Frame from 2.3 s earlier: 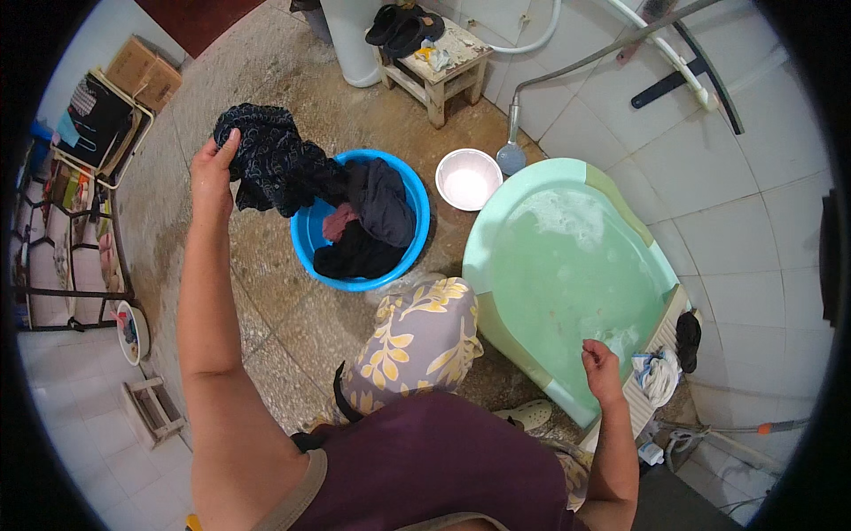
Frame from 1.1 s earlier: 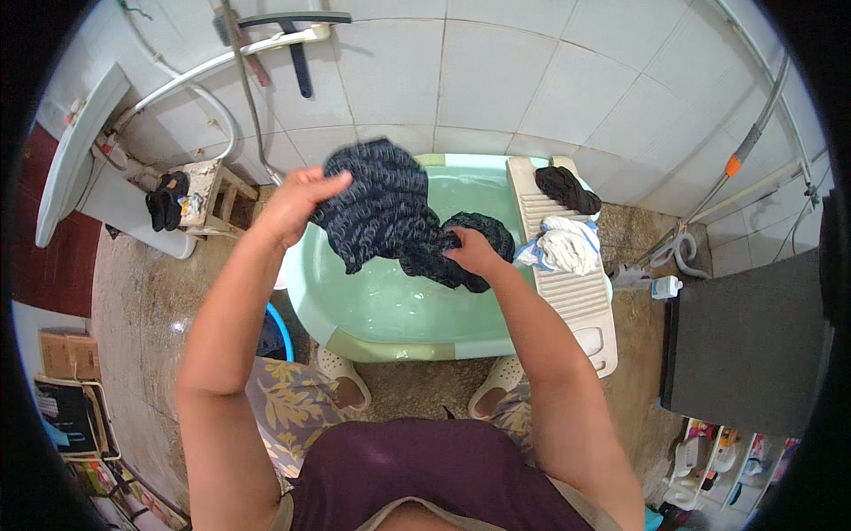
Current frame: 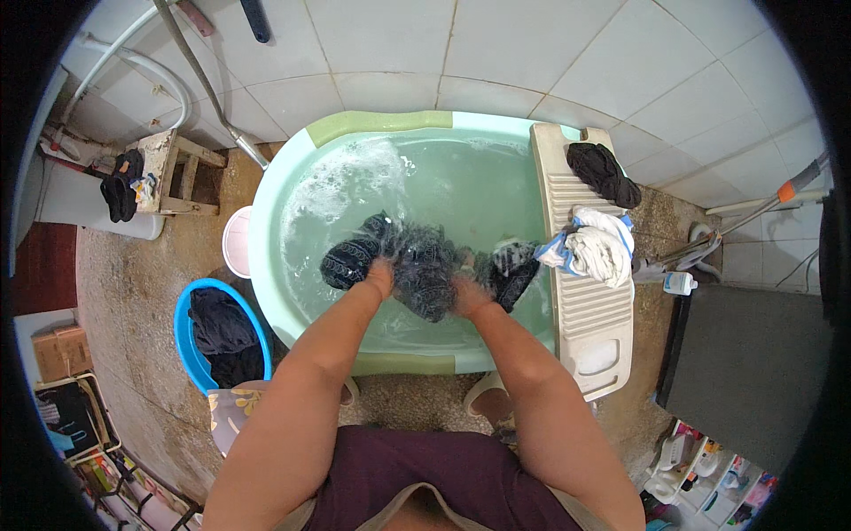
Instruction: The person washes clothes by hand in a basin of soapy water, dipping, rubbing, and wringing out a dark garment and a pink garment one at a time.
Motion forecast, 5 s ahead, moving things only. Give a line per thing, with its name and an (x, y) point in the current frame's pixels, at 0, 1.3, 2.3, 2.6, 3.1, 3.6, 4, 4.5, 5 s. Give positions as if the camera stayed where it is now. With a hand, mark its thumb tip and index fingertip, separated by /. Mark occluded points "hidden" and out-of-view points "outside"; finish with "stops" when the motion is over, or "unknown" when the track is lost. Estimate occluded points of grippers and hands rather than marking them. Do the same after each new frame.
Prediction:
dark patterned garment: (423, 269) (420, 256) (405, 279) (412, 273) (389, 280) (418, 274) (422, 266) (433, 240) (409, 250)
left hand: (394, 292)/(394, 258) (421, 237)/(425, 191) (395, 298)/(404, 291) (435, 239)/(433, 212) (365, 186)/(394, 207) (418, 205)/(409, 179) (406, 217)/(430, 174) (441, 159)/(454, 127) (481, 295)/(501, 280)
right hand: (444, 309)/(440, 272) (506, 197)/(489, 178) (463, 276)/(465, 266) (449, 237)/(441, 269) (403, 277)/(382, 250) (476, 235)/(451, 237) (487, 228)/(465, 223) (506, 214)/(454, 200) (496, 215)/(465, 213)

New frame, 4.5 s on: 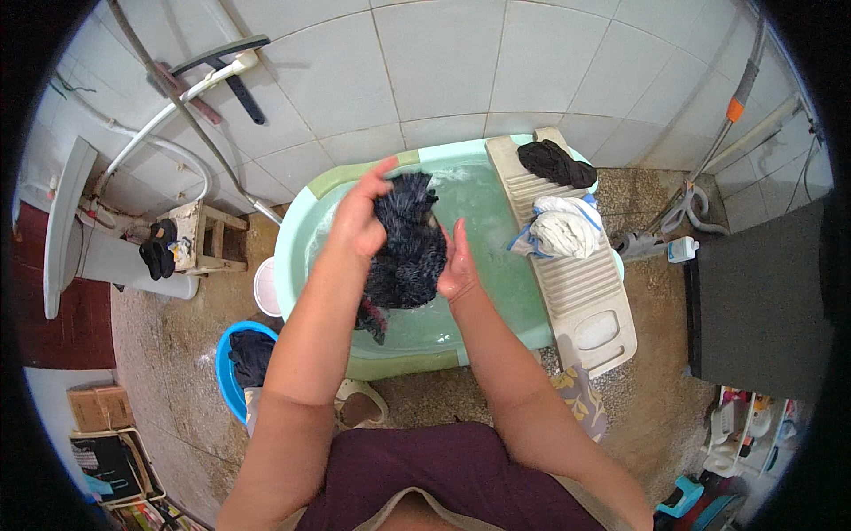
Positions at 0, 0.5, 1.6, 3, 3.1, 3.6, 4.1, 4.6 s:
dark patterned garment: (403, 250) (388, 261) (415, 292) (421, 269) (418, 251) (386, 277) (407, 277) (417, 299)
left hand: (387, 186)/(394, 162) (454, 287)/(464, 269) (392, 301)/(385, 284) (437, 237)/(442, 208) (464, 285)/(481, 261) (451, 237)/(444, 240) (366, 271)/(359, 248) (357, 296)/(354, 294)
right hand: (460, 218)/(420, 218) (453, 221)/(426, 224) (470, 283)/(466, 259) (473, 208)/(432, 204) (486, 206)/(445, 198) (444, 225)/(425, 229) (442, 272)/(447, 242) (465, 268)/(467, 252)

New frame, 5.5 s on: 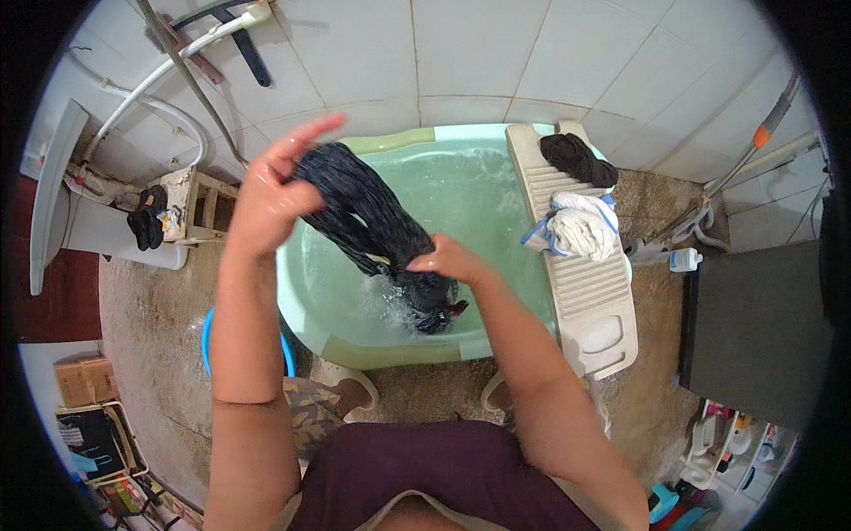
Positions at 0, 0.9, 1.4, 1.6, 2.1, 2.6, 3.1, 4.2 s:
dark patterned garment: (375, 228) (430, 279) (422, 240) (437, 262) (439, 293) (427, 262) (426, 284) (401, 245)
left hand: (320, 195)/(337, 121) (389, 257)/(392, 237) (382, 190)/(407, 191) (445, 216)/(446, 203) (454, 244)/(453, 233) (395, 271)/(385, 232) (373, 269)/(374, 250) (396, 271)/(403, 235)
right hand: (411, 270)/(415, 247) (446, 245)/(442, 229) (476, 215)/(451, 201) (475, 202)/(438, 198) (448, 211)/(437, 220) (446, 260)/(441, 225) (456, 267)/(454, 251) (412, 237)/(393, 207)

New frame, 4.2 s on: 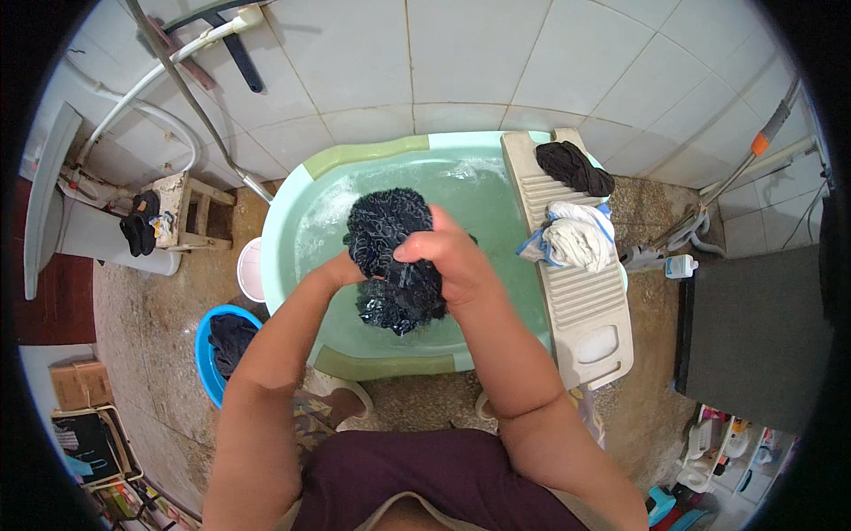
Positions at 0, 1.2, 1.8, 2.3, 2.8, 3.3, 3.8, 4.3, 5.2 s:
dark patterned garment: (395, 256) (402, 252) (430, 269) (408, 248) (413, 301) (426, 290) (405, 270) (414, 261) (390, 301)
left hand: (390, 280)/(397, 244) (372, 204)/(381, 190) (464, 260)/(452, 251) (398, 279)/(372, 238) (372, 316)/(370, 304) (354, 265)/(350, 240) (332, 258)/(325, 226) (335, 263)/(330, 230) (408, 258)/(383, 198)
right hand: (406, 251)/(386, 219) (455, 213)/(404, 218) (445, 221)/(430, 225) (434, 263)/(465, 223) (474, 298)/(476, 281) (460, 240)/(456, 204) (426, 189)/(432, 141) (413, 267)/(415, 243) (366, 218)/(372, 176)

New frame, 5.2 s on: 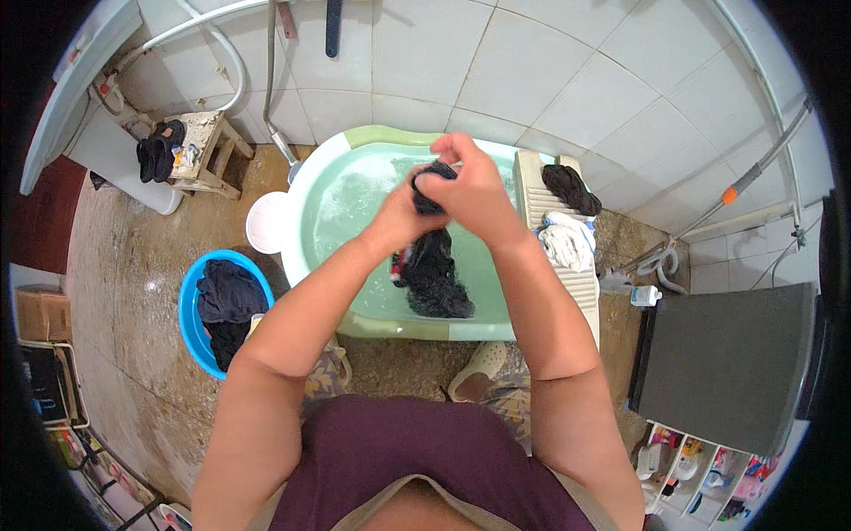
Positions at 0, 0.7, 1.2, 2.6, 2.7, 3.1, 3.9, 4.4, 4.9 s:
dark patterned garment: (429, 252) (409, 203) (413, 233) (412, 233) (423, 245) (428, 229) (429, 258) (409, 218) (416, 260)
left hand: (450, 222)/(437, 172) (397, 169)/(404, 160) (373, 189)/(408, 190) (414, 195)/(411, 174) (426, 213)/(423, 186) (438, 204)/(421, 186) (427, 275)/(431, 257) (393, 181)/(403, 192) (433, 251)/(428, 240)
right hand: (436, 178)/(444, 150) (434, 218)/(412, 210) (455, 228)/(428, 224) (414, 252)/(411, 249) (410, 269)/(421, 253) (432, 245)/(445, 230) (448, 239)/(426, 240) (435, 228)/(441, 210) (367, 332)/(370, 324)

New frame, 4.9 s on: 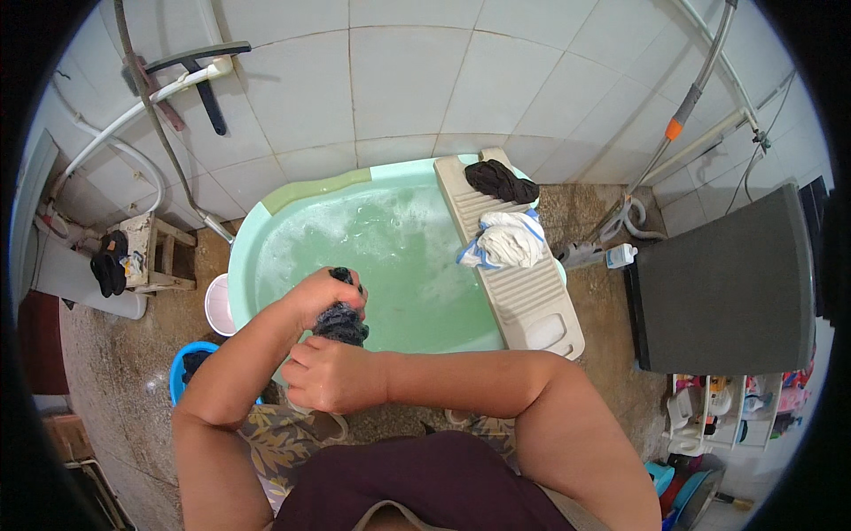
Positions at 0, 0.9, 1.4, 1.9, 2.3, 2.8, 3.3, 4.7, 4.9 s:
dark patterned garment: (339, 320) (523, 201) (505, 200) stops
bunch of dark gray and black clothes: (194, 364) (194, 364) (194, 364) (194, 364) (205, 403) (201, 417) (225, 413) (296, 252) (330, 275)
left hand: (360, 302)/(353, 292) (510, 178)/(490, 168) (176, 296)/(180, 294) (235, 402)/(218, 378) (223, 393)/(214, 391) (186, 443)/(194, 430) (227, 424)/(227, 425) (239, 195)/(247, 183) (292, 246)/(280, 244)
right hand: (316, 400)/(315, 392) (572, 203)/(562, 207) (565, 200)/(575, 194) (397, 277)/(390, 267) (393, 305)/(388, 300) (388, 307)/(383, 303) (386, 312)/(384, 310) (416, 274)/(410, 270) (412, 280)/(408, 275)

